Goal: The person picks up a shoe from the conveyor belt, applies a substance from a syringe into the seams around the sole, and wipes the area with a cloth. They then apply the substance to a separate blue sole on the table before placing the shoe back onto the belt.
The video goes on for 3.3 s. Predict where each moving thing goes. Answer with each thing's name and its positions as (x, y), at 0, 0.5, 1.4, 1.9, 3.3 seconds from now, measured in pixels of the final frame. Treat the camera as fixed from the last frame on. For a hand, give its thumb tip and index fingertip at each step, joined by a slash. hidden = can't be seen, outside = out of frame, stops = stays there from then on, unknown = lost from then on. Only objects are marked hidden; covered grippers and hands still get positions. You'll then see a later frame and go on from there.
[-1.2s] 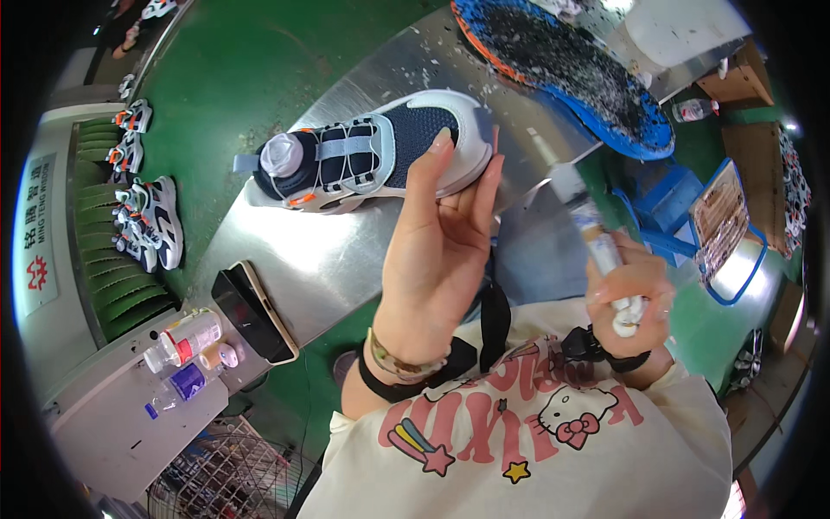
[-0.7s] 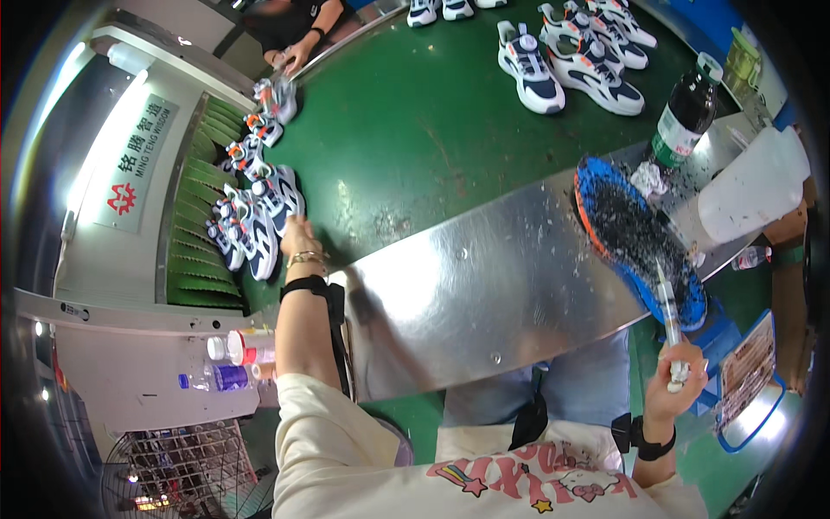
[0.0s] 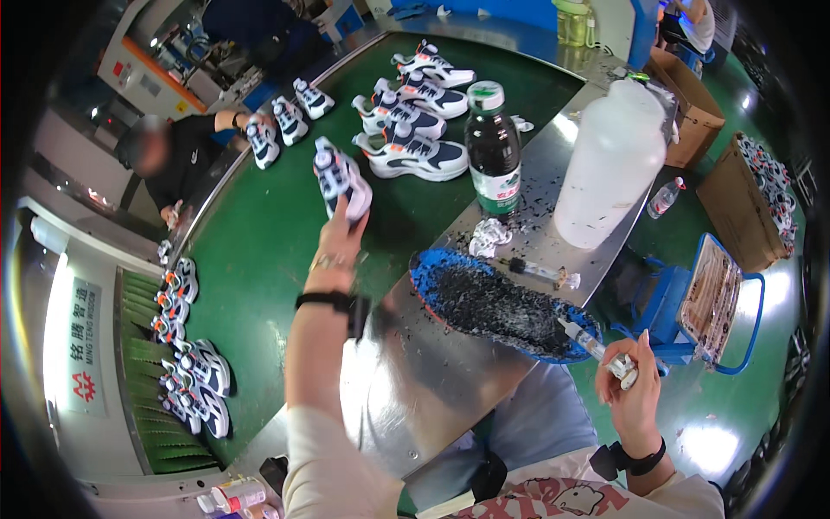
navy and white sneaker: (341, 179) (376, 460) (400, 452) (390, 425) (380, 409)
clear plastic syringe: (593, 346) (564, 334) (496, 446) (480, 421) (488, 437)
left hand: (353, 204)/(355, 197) (360, 506)/(354, 492) (416, 449)/(390, 386) (368, 430)/(350, 350) (286, 359)/(302, 319)
right hand: (651, 330)/(608, 362) (595, 334)/(567, 358) (637, 461)/(527, 495) (590, 428)/(515, 460) (537, 432)/(519, 459)

